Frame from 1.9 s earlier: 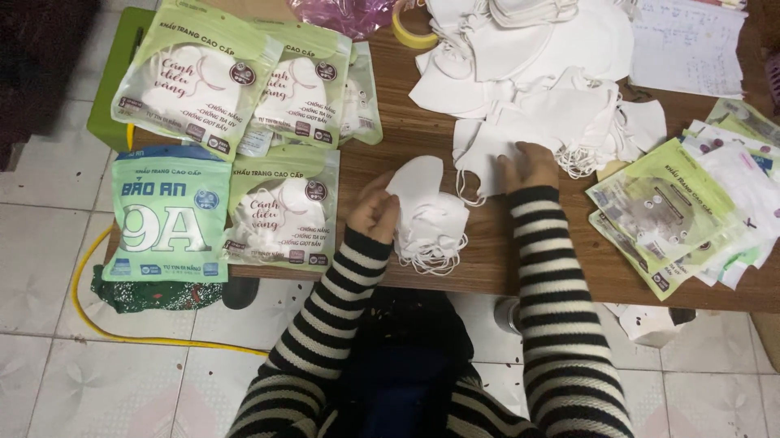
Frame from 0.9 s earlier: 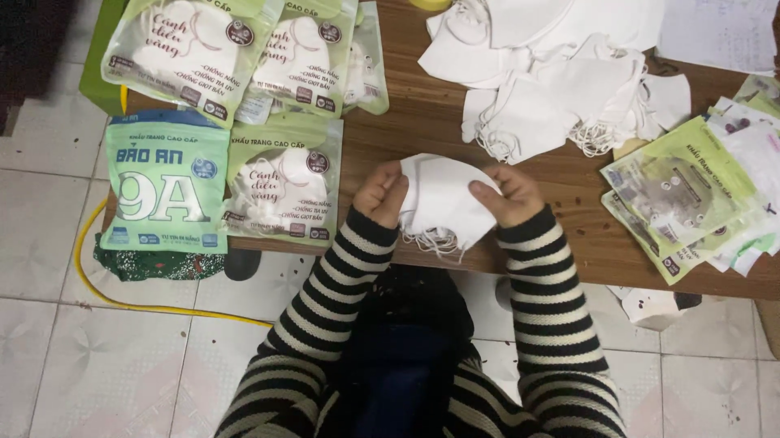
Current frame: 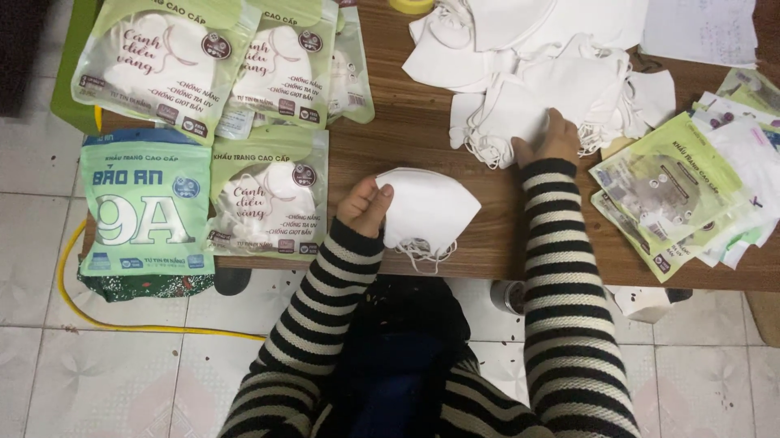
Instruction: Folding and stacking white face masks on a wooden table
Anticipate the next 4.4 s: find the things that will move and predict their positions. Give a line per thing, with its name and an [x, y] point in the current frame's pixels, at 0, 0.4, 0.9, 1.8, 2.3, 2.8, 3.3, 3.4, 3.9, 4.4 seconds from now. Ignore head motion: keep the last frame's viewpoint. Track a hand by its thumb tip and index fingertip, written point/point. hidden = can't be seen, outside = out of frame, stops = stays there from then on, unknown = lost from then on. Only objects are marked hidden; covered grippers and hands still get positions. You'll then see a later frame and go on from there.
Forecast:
stack of white face masks: [427, 211] [423, 206] [423, 209] [388, 182] [408, 185] [402, 185] [419, 198] stops
small bundle of white masks: hidden hidden hidden [442, 183] [502, 120] hidden hidden hidden hidden hidden
white face mask: [522, 112] [517, 113] [442, 211] hidden hidden hidden hidden hidden hidden hidden
left hand: [391, 183]/[395, 177] [389, 182]/[395, 169] [388, 181]/[398, 171] [349, 165]/[359, 164] [379, 163]/[387, 166] [373, 162]/[384, 160] [389, 173]/[395, 166] stops
right hand: [514, 143]/[552, 112] [534, 127]/[541, 126] [464, 196]/[468, 186] [433, 184]/[451, 147] [518, 123]/[542, 104] [455, 179]/[466, 174] [508, 202]/[532, 188] [520, 210]/[543, 190] [520, 222]/[529, 222] [541, 208]/[544, 195]

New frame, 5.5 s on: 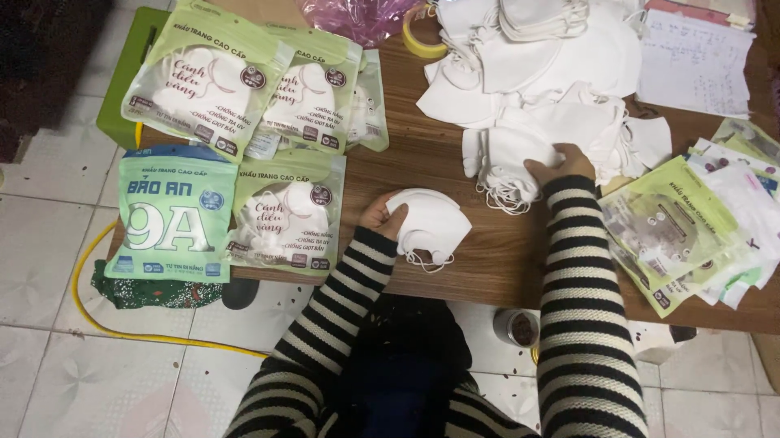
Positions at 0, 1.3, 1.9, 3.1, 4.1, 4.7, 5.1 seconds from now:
stack of white face masks: [429, 224] [431, 223] [433, 219] [433, 222] [425, 229] [452, 229] [432, 251]
white face mask: [522, 153] [523, 152] [488, 172] hidden hidden hidden hidden
left hand: [405, 203]/[402, 192] [408, 202]/[405, 191] [406, 198]/[411, 191] [407, 198]/[411, 198] [412, 209]/[421, 202] [408, 207]/[418, 197] [410, 221]/[416, 198]
right hand: [527, 160]/[557, 150] [534, 160]/[541, 155] [519, 176]/[521, 170] [472, 357]/[465, 359] [433, 212]/[436, 206] [474, 213]/[481, 209] [449, 237]/[453, 235]

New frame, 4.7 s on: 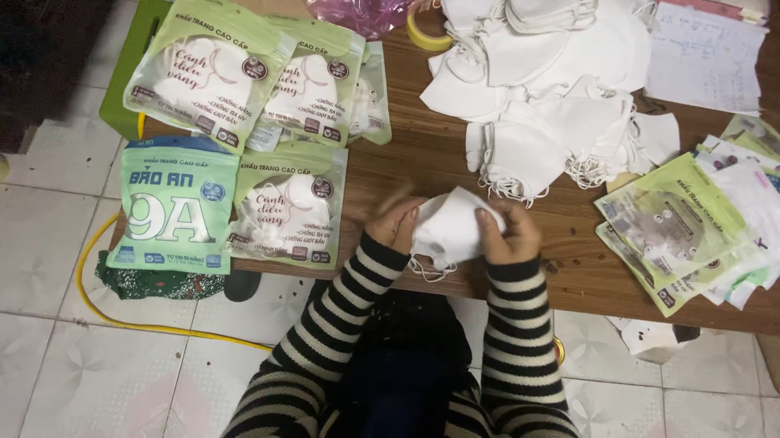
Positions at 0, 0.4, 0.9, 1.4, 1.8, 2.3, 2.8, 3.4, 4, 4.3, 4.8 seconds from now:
stack of white face masks: [453, 229] [432, 251] [423, 253] [409, 224] [367, 203] [381, 212] [396, 219] [393, 217] [419, 237] [418, 242] [417, 235]
small bundle of white masks: hidden [421, 203] [421, 203] [421, 203] [421, 227] [494, 176] [503, 169] hidden hidden hidden hidden
white face mask: hidden hidden hidden hidden hidden hidden [511, 163] [505, 172] [431, 246] hidden hidden
left hand: [408, 206]/[419, 195] [411, 221]/[416, 197] [404, 218]/[416, 211] [375, 210]/[379, 197] [337, 196]/[336, 181] [344, 199]/[344, 184] [364, 201]/[366, 186] [363, 201]/[367, 186] [390, 208]/[396, 197] [396, 211]/[402, 200] [388, 207]/[394, 197]
right hand: [476, 213]/[483, 209] [450, 237]/[455, 235] [437, 234]/[444, 229] [450, 208]/[454, 202] [421, 232]/[444, 194] [498, 176]/[521, 152] [522, 170]/[530, 155] [529, 166]/[532, 165] [440, 220]/[447, 213] [432, 225]/[436, 216] [499, 166]/[509, 153]

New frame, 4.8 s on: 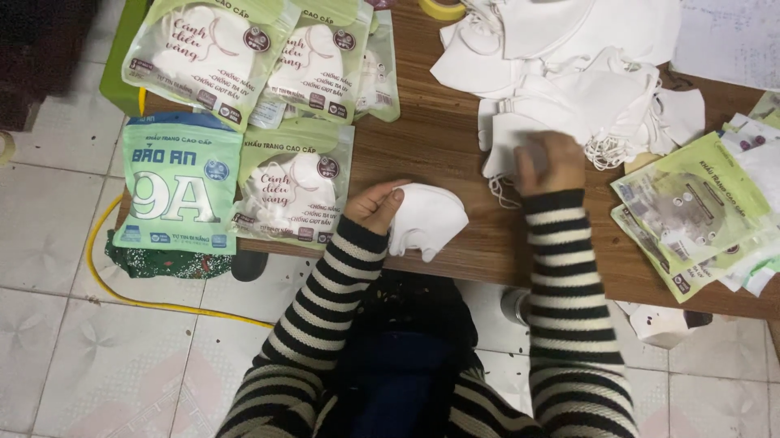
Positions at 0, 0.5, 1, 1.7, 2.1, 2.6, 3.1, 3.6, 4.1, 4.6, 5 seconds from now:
white face mask: [512, 141] [512, 141] [517, 145] [520, 149] [519, 148] [521, 151] [523, 152] [528, 160] [453, 235] hidden hidden
left hand: [398, 190]/[404, 179] [401, 194]/[407, 181] [399, 191]/[405, 181] [400, 192]/[405, 181] [402, 192]/[408, 181] [402, 191]/[407, 180] [402, 189]/[408, 179] [403, 190]/[409, 180] [405, 190]/[410, 178] [424, 210]/[422, 181] [413, 200]/[425, 192]
right hand: [515, 148]/[526, 134] [518, 163]/[541, 130] [517, 160]/[537, 129] [523, 164]/[534, 140] [532, 157]/[533, 141] [531, 160]/[532, 135] [530, 153]/[530, 138] [529, 151]/[536, 145] [452, 206]/[461, 201] [436, 204]/[444, 197] [507, 156]/[519, 140]

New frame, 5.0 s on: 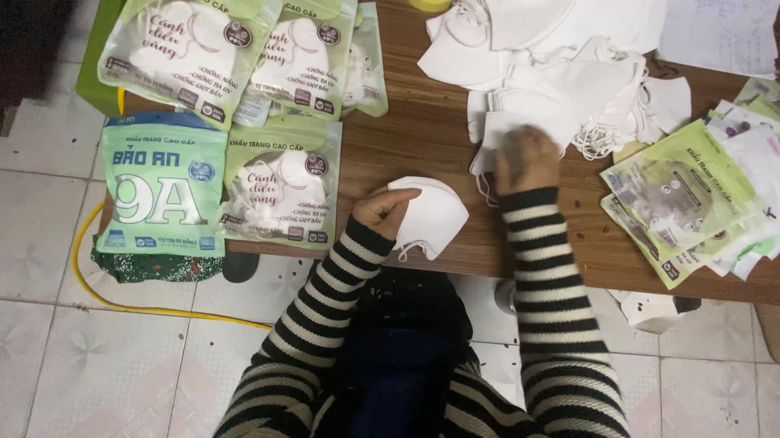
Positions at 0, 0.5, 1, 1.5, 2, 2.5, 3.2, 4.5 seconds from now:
stack of white face masks: [430, 215] [423, 206] [423, 205] [422, 204] [420, 203] [418, 210] [427, 213] [428, 212]
white face mask: [506, 136] [502, 145] [503, 147] [501, 148] [487, 162] [416, 228] hidden hidden
right hand: [497, 150]/[509, 132] [509, 158]/[531, 132] [508, 160]/[527, 147] [521, 154]/[530, 150] [516, 148]/[534, 132] [417, 202]/[422, 192] [452, 175]/[461, 163] [529, 135]/[533, 136]

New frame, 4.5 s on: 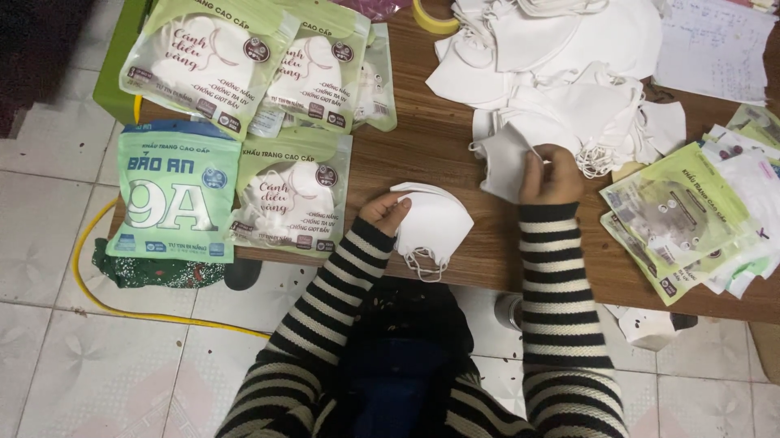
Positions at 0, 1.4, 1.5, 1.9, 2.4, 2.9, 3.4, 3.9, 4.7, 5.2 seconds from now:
right hand: [533, 150]/[536, 152] [497, 146]/[504, 140] [525, 136]/[531, 125] [521, 147]/[550, 112] [521, 146]/[547, 116] [522, 145]/[546, 116] [522, 144]/[546, 116] [522, 146]/[546, 117] [520, 147]/[542, 121] [526, 145]/[542, 135]

